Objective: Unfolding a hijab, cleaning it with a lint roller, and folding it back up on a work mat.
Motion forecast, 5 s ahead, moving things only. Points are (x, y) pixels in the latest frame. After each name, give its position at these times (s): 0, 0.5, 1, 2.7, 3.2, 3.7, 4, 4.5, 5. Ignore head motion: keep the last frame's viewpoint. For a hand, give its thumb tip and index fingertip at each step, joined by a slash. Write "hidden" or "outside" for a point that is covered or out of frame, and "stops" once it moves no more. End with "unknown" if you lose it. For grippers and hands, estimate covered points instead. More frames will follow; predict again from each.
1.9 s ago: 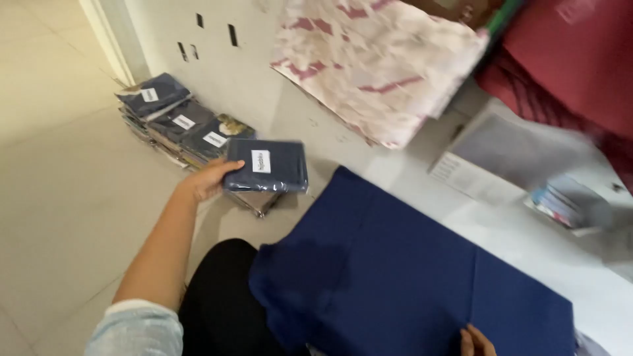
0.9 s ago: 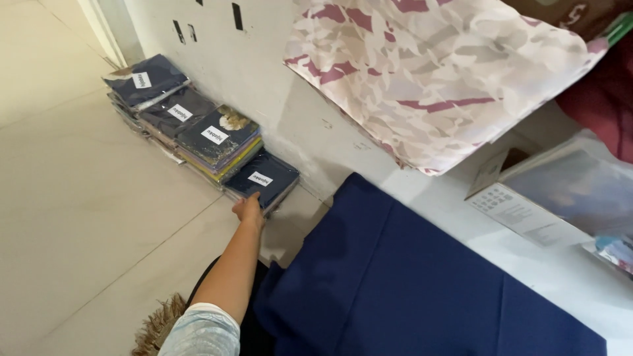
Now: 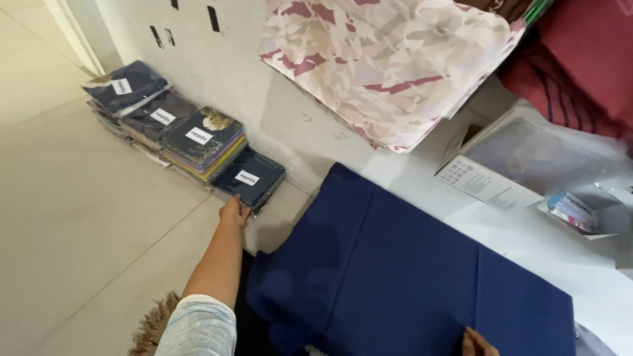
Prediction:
gray floral hijab: (594, 345) (594, 345) (594, 345) (594, 345) outside (442, 344) (434, 317) (382, 278) (371, 291)
left hand: (236, 194)/(239, 199) (243, 200)/(243, 201) (233, 210)/(220, 212) (397, 295)/(399, 282) (402, 293)/(403, 280) (390, 286)/(410, 269) (376, 290)/(391, 279) (368, 257)/(373, 254) (385, 301)/(395, 287)
right hand: (467, 338)/(467, 330) (471, 339)/(473, 331) (463, 349)/(466, 343) outside outside outside outside (579, 325)/(576, 301) unknown

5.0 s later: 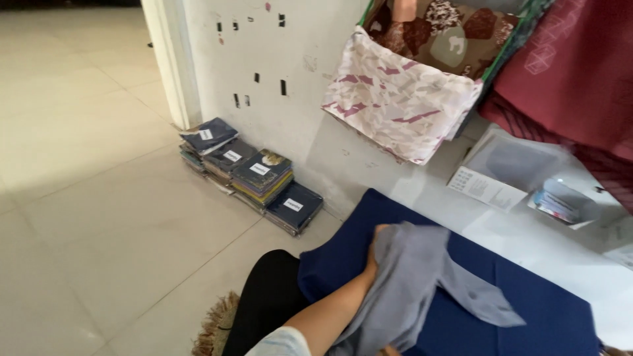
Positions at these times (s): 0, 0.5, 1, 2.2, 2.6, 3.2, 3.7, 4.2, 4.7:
gray floral hijab: (405, 287) (429, 340) (435, 347) outside outside outside outside outside (444, 334)
left hand: (417, 262)/(423, 254) (433, 293)/(450, 288) (450, 295)/(436, 287) (456, 308)/(474, 321) (460, 304)/(453, 309) (457, 313)/(442, 312) outside/(429, 345) (396, 296)/(410, 279) (364, 195)/(352, 188)

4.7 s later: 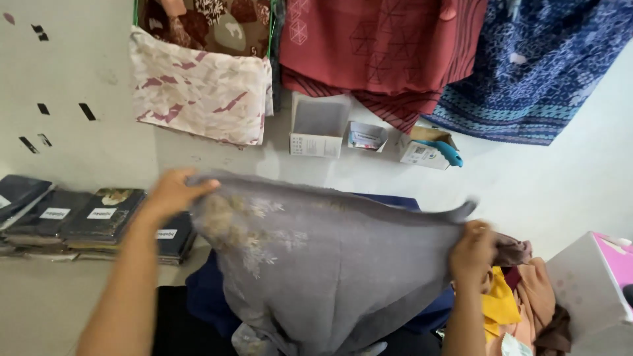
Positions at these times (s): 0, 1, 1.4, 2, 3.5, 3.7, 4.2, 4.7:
gray floral hijab: (326, 267) (328, 287) (327, 281) (330, 281) (323, 282) stops
left hand: (215, 189)/(204, 188) (245, 231)/(234, 235) (243, 235)/(232, 234) (240, 232)/(236, 237) (235, 227)/(229, 227) stops
right hand: (471, 234)/(477, 219) (430, 246)/(434, 254) (433, 251)/(438, 259) (431, 251)/(436, 260) (425, 249)/(415, 234) (427, 249)/(408, 232) (427, 243)/(414, 242) (421, 247)/(412, 236)

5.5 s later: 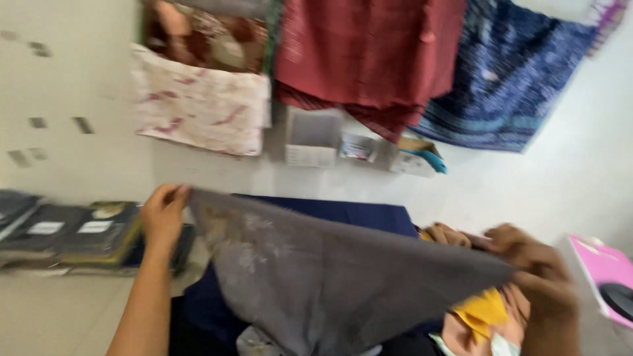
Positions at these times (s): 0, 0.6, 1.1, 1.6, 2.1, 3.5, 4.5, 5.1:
gray floral hijab: (331, 277) (338, 278) (349, 275) (326, 256) (323, 242) (331, 245) (328, 259) (334, 264)
left hand: (187, 193)/(185, 193) (150, 184)/(158, 186) (119, 168)/(114, 170) (223, 177)/(220, 183) (253, 184)/(245, 187) (289, 206)/(288, 193) (215, 296)/(214, 306) (234, 299)/(230, 303)
right hand: (509, 279)/(507, 281) (508, 234)/(522, 241) (543, 245)/(548, 210) (459, 211)/(465, 209) (419, 207)/(422, 213) (425, 215)/(431, 212) (447, 300)/(454, 296) (437, 302)/(435, 310)

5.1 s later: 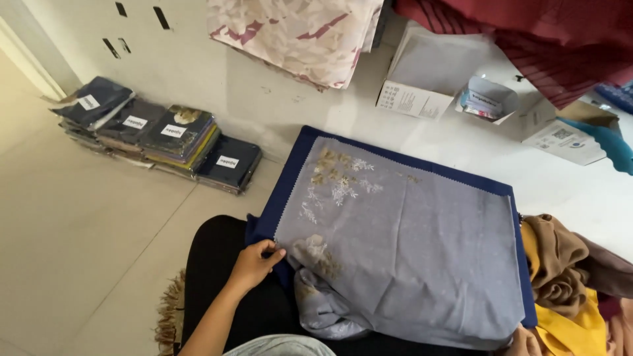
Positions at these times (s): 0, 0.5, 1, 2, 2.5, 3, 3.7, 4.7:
gray floral hijab: (401, 242) (398, 243) (406, 246) (404, 244) (402, 240) (400, 243) (398, 235) (387, 228)
left hand: (282, 254)/(278, 254) (285, 258)/(279, 251) (278, 246)/(271, 256) (307, 182)/(303, 183) (301, 178)/(297, 182) (326, 186)/(333, 177) (356, 176)/(357, 159) (368, 183)/(369, 164)

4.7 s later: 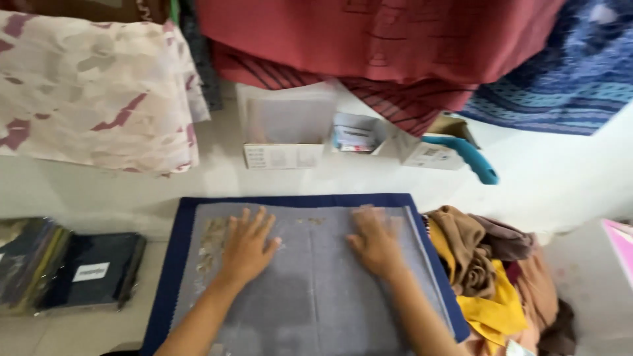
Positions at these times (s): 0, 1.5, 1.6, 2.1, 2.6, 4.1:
gray floral hijab: (312, 282) (325, 289) stops
blue lint roller: (465, 151) (465, 151) (458, 146) (362, 296) (190, 284) (314, 341)
left hand: (277, 239)/(272, 218) (203, 318)/(194, 284) (202, 317)/(192, 284) (193, 320)/(173, 293) (195, 325)/(156, 289) (212, 328)/(189, 294)
right hand: (350, 238)/(356, 212) (486, 150)/(515, 129) (454, 156)/(480, 144) (394, 335)/(397, 303) (212, 302)/(205, 280) outside/(335, 343)

